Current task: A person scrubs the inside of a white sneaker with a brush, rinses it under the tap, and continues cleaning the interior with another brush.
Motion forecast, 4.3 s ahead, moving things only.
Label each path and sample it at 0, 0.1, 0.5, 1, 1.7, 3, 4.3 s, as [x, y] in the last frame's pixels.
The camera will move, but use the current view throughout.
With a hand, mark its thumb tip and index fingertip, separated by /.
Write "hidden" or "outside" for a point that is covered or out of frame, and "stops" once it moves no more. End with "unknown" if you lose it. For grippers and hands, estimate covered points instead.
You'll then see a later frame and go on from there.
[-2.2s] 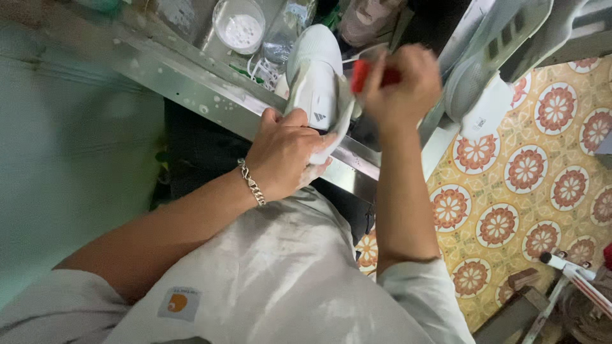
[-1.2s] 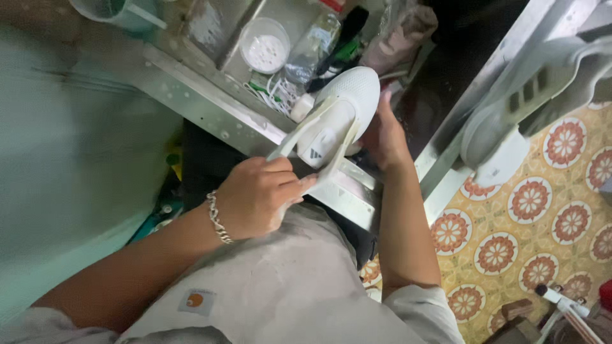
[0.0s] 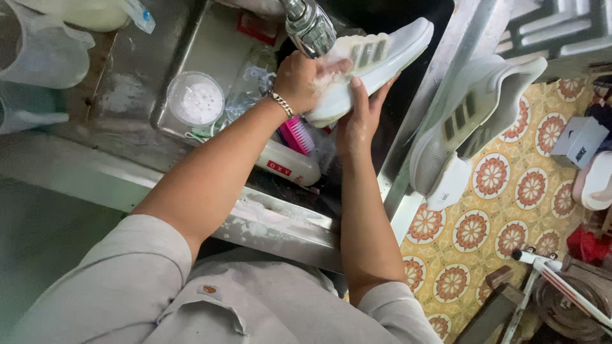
white sneaker with grey stripes: [368, 67] [370, 65] [357, 59] [303, 58] [282, 30] [225, 203] [217, 227]
white shoelaces: [212, 131] [212, 131] hidden hidden [250, 123] [315, 108] [222, 242]
left hand: [342, 75]/[345, 66] [329, 68]/[319, 81] [343, 96]/[338, 67] [304, 16]/[286, 14] [287, 12]/[272, 19] [240, 261]/[247, 253] [206, 208]/[211, 203]
right hand: [357, 81]/[395, 69] [352, 84]/[398, 71] [368, 92]/[381, 66] [232, 158]/[236, 152] [265, 127]/[259, 128] [302, 103]/[330, 128] [223, 315]/[225, 241]

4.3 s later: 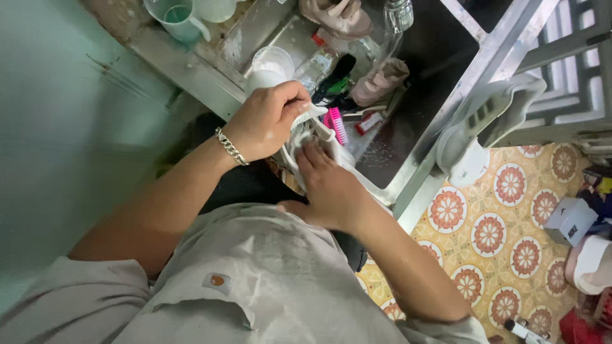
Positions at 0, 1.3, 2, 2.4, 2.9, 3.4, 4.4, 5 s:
white sneaker with grey stripes: [301, 129] [286, 120] [344, 139] [360, 85] [362, 75] [372, 72] [378, 57] [413, 57]
left hand: [305, 105]/[305, 107] [300, 125]/[302, 130] [336, 131]/[347, 147] [362, 84]/[331, 49] [358, 78]/[340, 65] [356, 66]/[350, 67] [358, 61]/[363, 42] [368, 69]/[359, 79]
right hand: [280, 210]/[295, 153] [279, 150]/[272, 149] [378, 128]/[357, 125] [363, 86]/[371, 76] [356, 69]/[389, 66] [365, 66]/[385, 70] [373, 55]/[398, 55] [412, 49]/[442, 59]

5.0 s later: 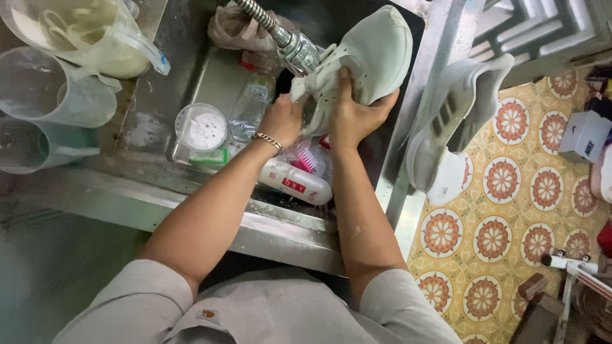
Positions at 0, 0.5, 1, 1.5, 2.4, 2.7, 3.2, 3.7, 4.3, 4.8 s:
white sneaker with grey stripes: [352, 72] [339, 135] [310, 155] [319, 123] [549, 196] [549, 167] [393, 125] [361, 127] hidden hidden
white sneaker with grey stripes: [454, 122] [454, 122] [454, 122] [454, 122] [445, 131] [442, 134] [426, 125] [436, 125] [401, 122] [323, 186]
left hand: [308, 97]/[304, 106] [318, 99]/[331, 90] [303, 100]/[293, 93] [300, 88]/[304, 74] [330, 145]/[342, 120] [407, 201]/[374, 143] [369, 156]/[374, 154] [393, 216]/[368, 168] [370, 193]/[347, 140] [278, 139]/[279, 115]
right hand: [345, 69]/[384, 69] [354, 137]/[366, 140] [325, 204]/[338, 170] [358, 155]/[327, 144] outside/[546, 178] [572, 189]/[545, 165] [389, 138]/[398, 132] [345, 137]/[350, 131] [397, 127]/[420, 98] [326, 178]/[330, 162]

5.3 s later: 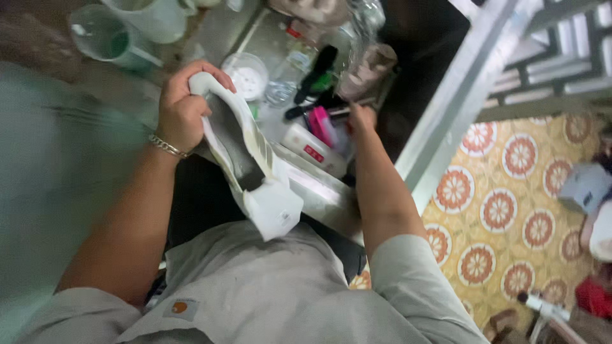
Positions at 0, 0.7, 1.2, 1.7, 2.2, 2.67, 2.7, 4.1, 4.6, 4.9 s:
white sneaker with grey stripes: [244, 158] [226, 145] [213, 135] [227, 150] [302, 201] [303, 216] [303, 216] [299, 221] stops
red scrub brush: hidden [347, 127] [290, 91] [316, 102] [350, 116] [333, 126] [326, 132] [309, 150] stops
left hand: [207, 114]/[225, 91] [216, 87]/[223, 77] [210, 85]/[224, 75] [222, 89]/[229, 77] [317, 136]/[323, 129] [323, 140]/[320, 143] [318, 141]/[319, 144] [312, 156]/[316, 143] [289, 170]/[318, 146] [289, 171]/[322, 133]
right hand: [351, 101]/[351, 112] [337, 132]/[367, 114] [282, 98]/[291, 81] [234, 79]/[236, 60] [362, 100]/[355, 112] [333, 106]/[337, 120] [330, 109]/[331, 121] [304, 129]/[325, 142] [304, 134]/[314, 139] [298, 135]/[313, 141]

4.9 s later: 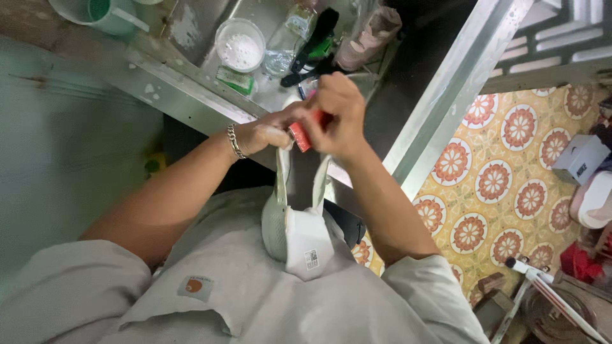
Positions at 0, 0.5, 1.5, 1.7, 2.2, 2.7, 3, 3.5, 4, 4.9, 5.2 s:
white sneaker with grey stripes: [298, 199] [302, 197] [303, 199] [306, 196] [306, 191] [304, 160] [307, 120] [319, 128] [319, 127] [319, 117] [316, 113]
red scrub brush: [304, 132] [306, 132] [317, 130] [340, 109] [384, 118] [383, 150] [402, 167] [360, 157] [374, 141] [362, 168] [353, 175]
left hand: [287, 149]/[320, 109] [289, 150]/[319, 124] [287, 150]/[326, 118] [296, 150]/[334, 125] [302, 140]/[327, 110] [323, 74]/[320, 89] [270, 59]/[277, 65] [278, 142]/[273, 119] [320, 188]/[314, 146] [332, 171]/[335, 169] [320, 177]/[334, 161]
right hand: [295, 112]/[310, 117] [296, 112]/[312, 117] [314, 104]/[324, 119] [341, 81]/[350, 100] [422, 101]/[392, 107] [377, 152]/[376, 137] [395, 161]/[397, 156] [327, 149]/[347, 145] [339, 154]/[356, 147] [389, 155]/[375, 155] [379, 156]/[368, 164]

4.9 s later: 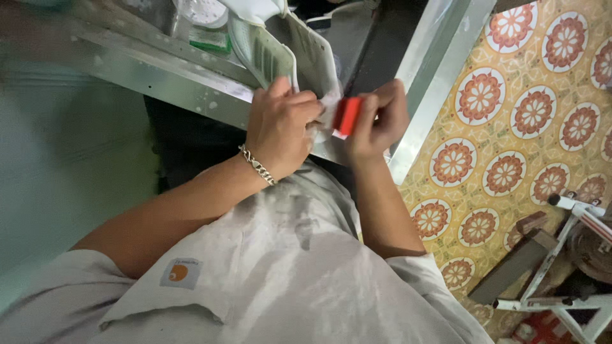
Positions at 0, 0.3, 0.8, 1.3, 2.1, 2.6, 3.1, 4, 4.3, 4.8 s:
white sneaker with grey stripes: [292, 62] [288, 58] [303, 69] [298, 37] [302, 27] [297, 23] [298, 35] [193, 27] [200, 18] outside
red scrub brush: [346, 117] [338, 126] [376, 75] [391, 77] [335, 60] [312, 84] [348, 58] hidden hidden [341, 32]
left hand: [317, 125]/[319, 122] [306, 134]/[318, 113] [317, 127]/[302, 82] [249, 32]/[290, 20] [300, 45]/[304, 30] [285, 43]/[297, 27] [236, 10]/[269, 44] [144, 58]/[182, 57] [166, 52]/[200, 52] [173, 36]/[209, 30]
right hand: [374, 95]/[362, 99] [365, 99]/[355, 110] [338, 96]/[358, 77] [353, 85]/[395, 62] [321, 69]/[316, 51] [309, 100]/[305, 92] [346, 71]/[349, 54] [325, 24]/[324, 10] [323, 30]/[330, 32] [214, 12]/[222, 3]

